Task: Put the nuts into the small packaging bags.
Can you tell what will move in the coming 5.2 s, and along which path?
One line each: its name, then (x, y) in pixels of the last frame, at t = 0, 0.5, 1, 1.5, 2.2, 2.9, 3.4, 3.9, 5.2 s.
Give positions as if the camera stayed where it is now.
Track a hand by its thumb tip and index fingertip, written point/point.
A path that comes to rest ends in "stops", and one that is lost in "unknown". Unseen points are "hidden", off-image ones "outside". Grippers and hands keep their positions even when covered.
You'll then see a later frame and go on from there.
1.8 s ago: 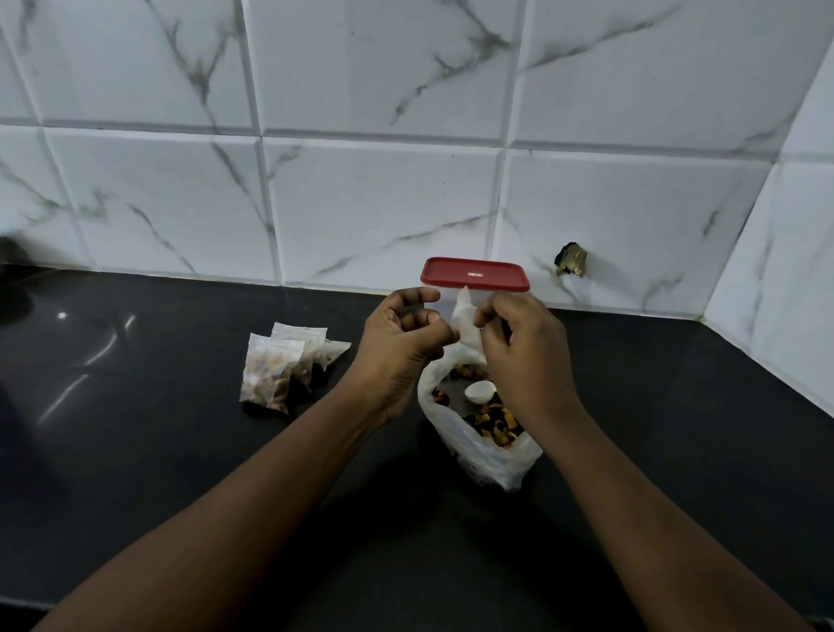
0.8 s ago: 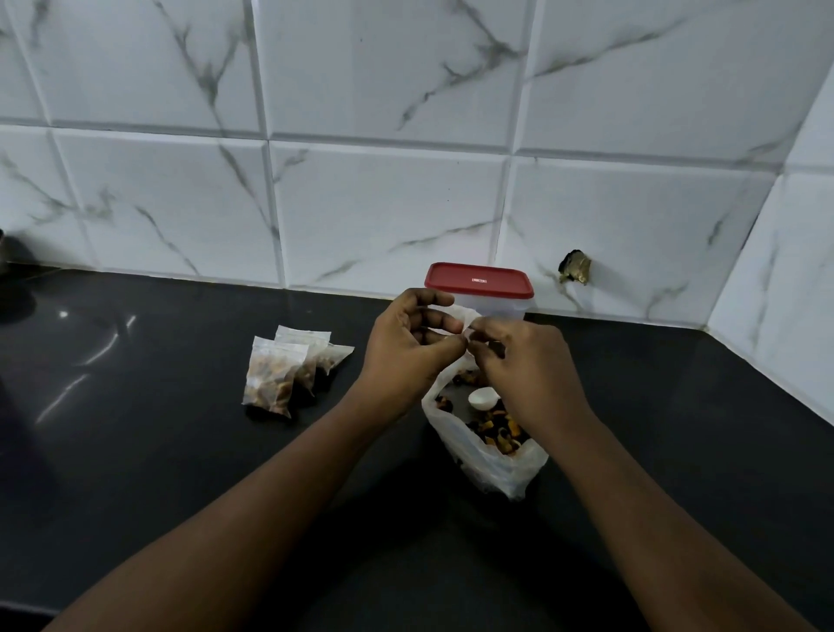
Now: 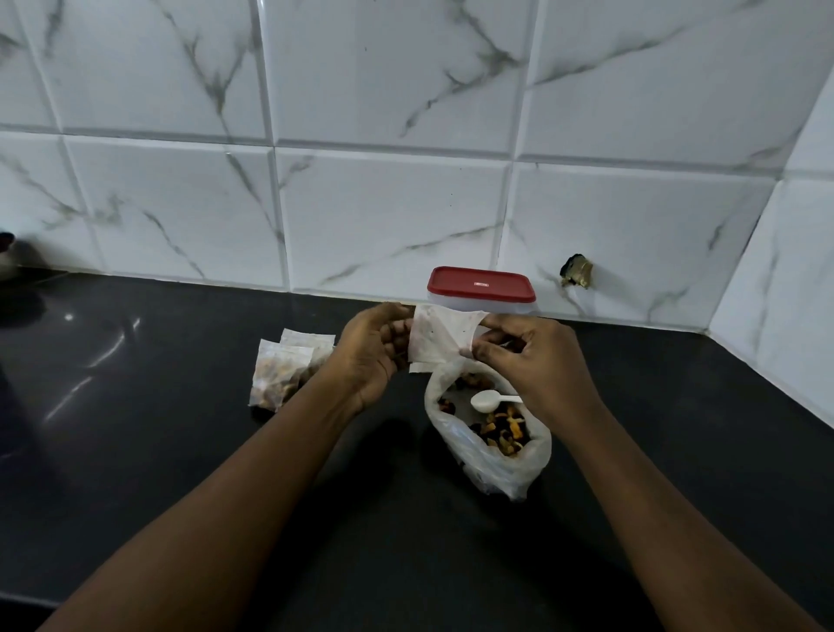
small white packaging pouch: (443, 332) (446, 328) (455, 316) (436, 339) (455, 351) (406, 327) (424, 333) (425, 332) (432, 374)
small white plastic spoon: (490, 400) (490, 400) (490, 400) (490, 400) (490, 400) (491, 400) (486, 369) (489, 348) (483, 396)
left hand: (409, 316)/(418, 316) (414, 327)/(412, 319) (412, 331)/(404, 309) (402, 319)/(394, 299) (478, 381)/(477, 309) (444, 342)/(421, 327) (450, 352)/(441, 337) (450, 352)/(441, 337) (452, 390)/(441, 364)
right hand: (468, 348)/(475, 324) (468, 341)/(475, 314) (479, 328)/(490, 302) (460, 351)/(467, 326) (457, 352)/(459, 324) (518, 401)/(527, 402) (509, 368)/(495, 367) (507, 362)/(492, 352) (502, 379)/(493, 384)

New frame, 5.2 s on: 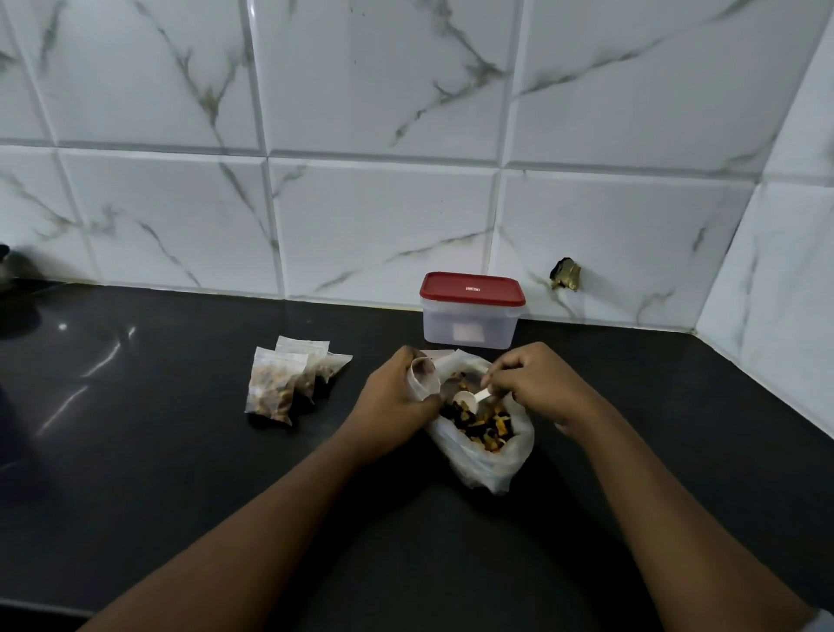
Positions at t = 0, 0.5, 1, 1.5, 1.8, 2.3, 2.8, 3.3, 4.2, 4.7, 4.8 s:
small white plastic spoon: (473, 399) (472, 367) (421, 378) (468, 375) (470, 377) (467, 400) (469, 361) (423, 375) (482, 397) (468, 392) (468, 382)
right hand: (492, 381)/(483, 387) (499, 366)/(490, 365) (454, 387)/(439, 370) (490, 380)/(473, 372) (490, 378)/(476, 372) (489, 383)/(479, 388) (499, 363)/(492, 357) (464, 386)/(449, 381) (500, 388)/(484, 393) (494, 383)/(482, 384) (497, 376)/(484, 375)

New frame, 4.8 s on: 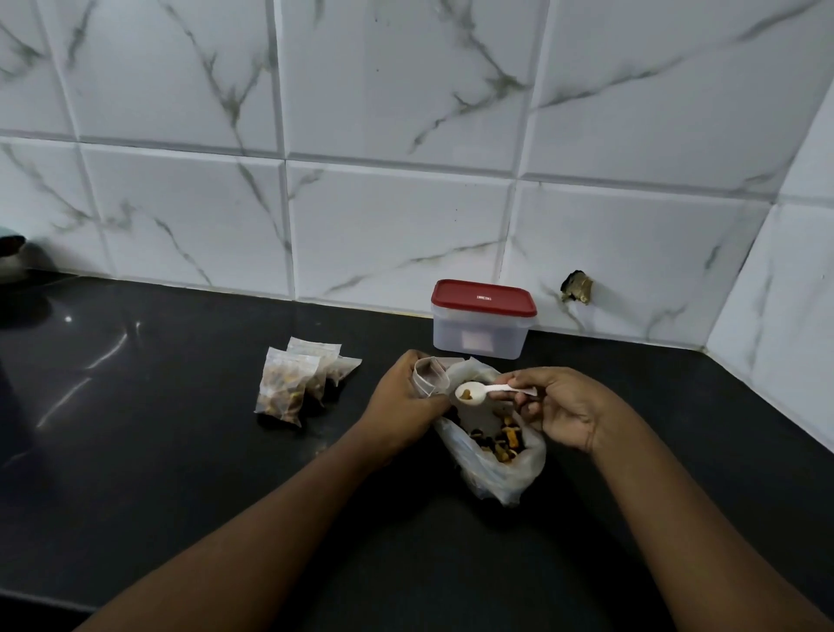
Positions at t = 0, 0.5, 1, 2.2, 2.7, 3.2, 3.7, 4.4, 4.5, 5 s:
small white plastic spoon: (481, 391) (441, 380) (473, 398) (484, 387) (450, 378) (472, 371) (473, 395) (464, 404) (480, 391) (478, 413)
right hand: (509, 387)/(496, 385) (482, 394)/(465, 385) (498, 398)/(479, 399) (512, 387)/(499, 383) (485, 381)/(469, 376) (501, 371)/(488, 370) (496, 404)/(479, 398) (490, 407)/(467, 405) (501, 392)/(484, 391) (503, 397)/(489, 402)

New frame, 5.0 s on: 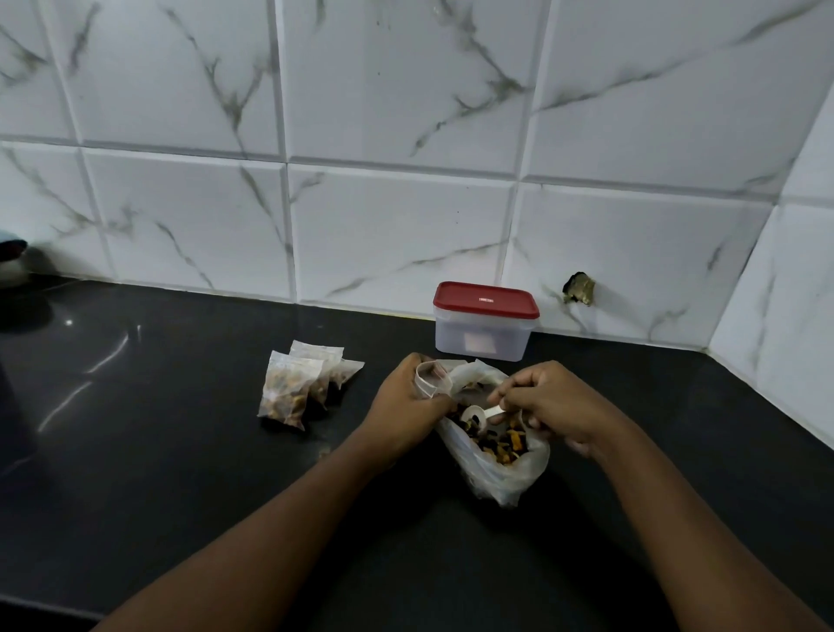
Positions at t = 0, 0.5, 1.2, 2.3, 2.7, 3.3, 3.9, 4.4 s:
small white plastic spoon: (482, 416) (485, 378) (467, 374) (472, 413) (481, 392) (469, 372) (483, 401) (496, 409)
right hand: (507, 399)/(493, 405) (516, 376)/(501, 373) (497, 379)/(482, 374) (493, 400)/(479, 404) (510, 389)/(495, 387) (499, 378)/(483, 370) (506, 400)/(487, 400) (514, 401)/(500, 409)

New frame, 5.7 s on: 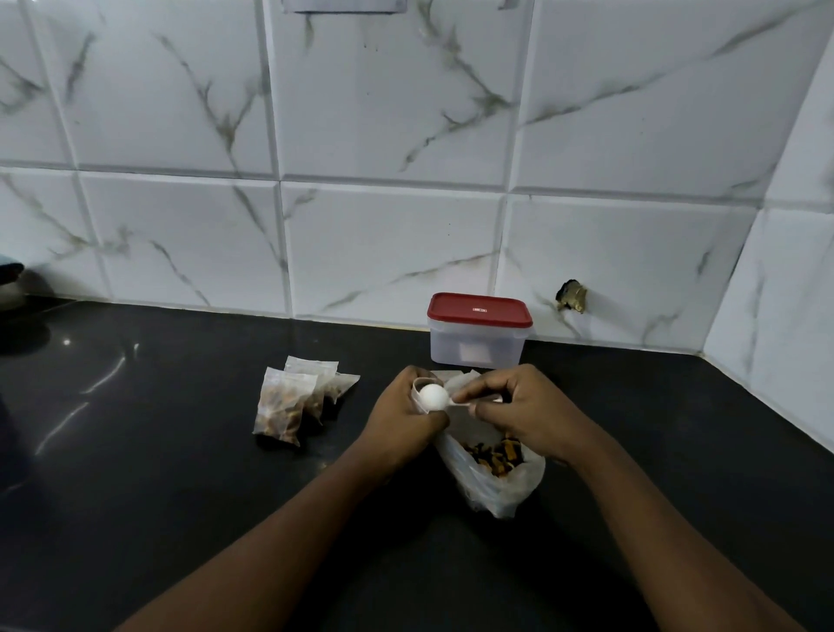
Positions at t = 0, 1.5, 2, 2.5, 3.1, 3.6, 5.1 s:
small white plastic spoon: (442, 399) (476, 417) (485, 411) (474, 410) (478, 418) (485, 395) (484, 390)
right hand: (472, 404)/(452, 397) (500, 415)/(481, 411) (513, 405)/(492, 407) (492, 409)/(479, 403) (492, 403)/(482, 411) (510, 392)/(495, 391) (503, 381)/(489, 382)

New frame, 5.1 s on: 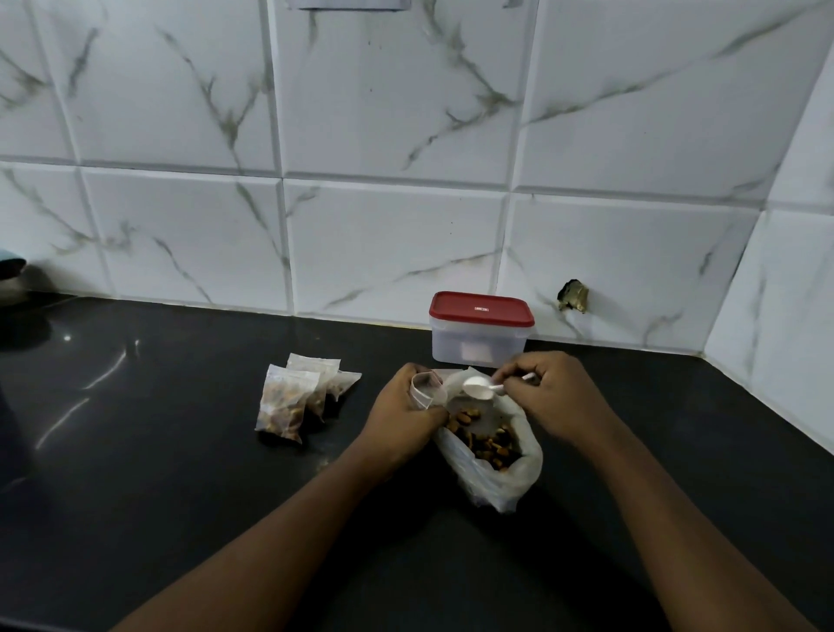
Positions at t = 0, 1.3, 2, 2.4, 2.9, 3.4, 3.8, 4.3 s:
small white plastic spoon: (486, 388) (432, 395) (454, 412) (488, 418) (479, 400) (444, 384) (454, 379) (469, 408)
right hand: (505, 380)/(491, 381) (462, 405)/(443, 395) (484, 415)/(453, 412) (499, 408)/(492, 416) (506, 396)/(494, 396) (474, 393)/(461, 385) (482, 392)/(468, 381) (489, 413)/(469, 406)

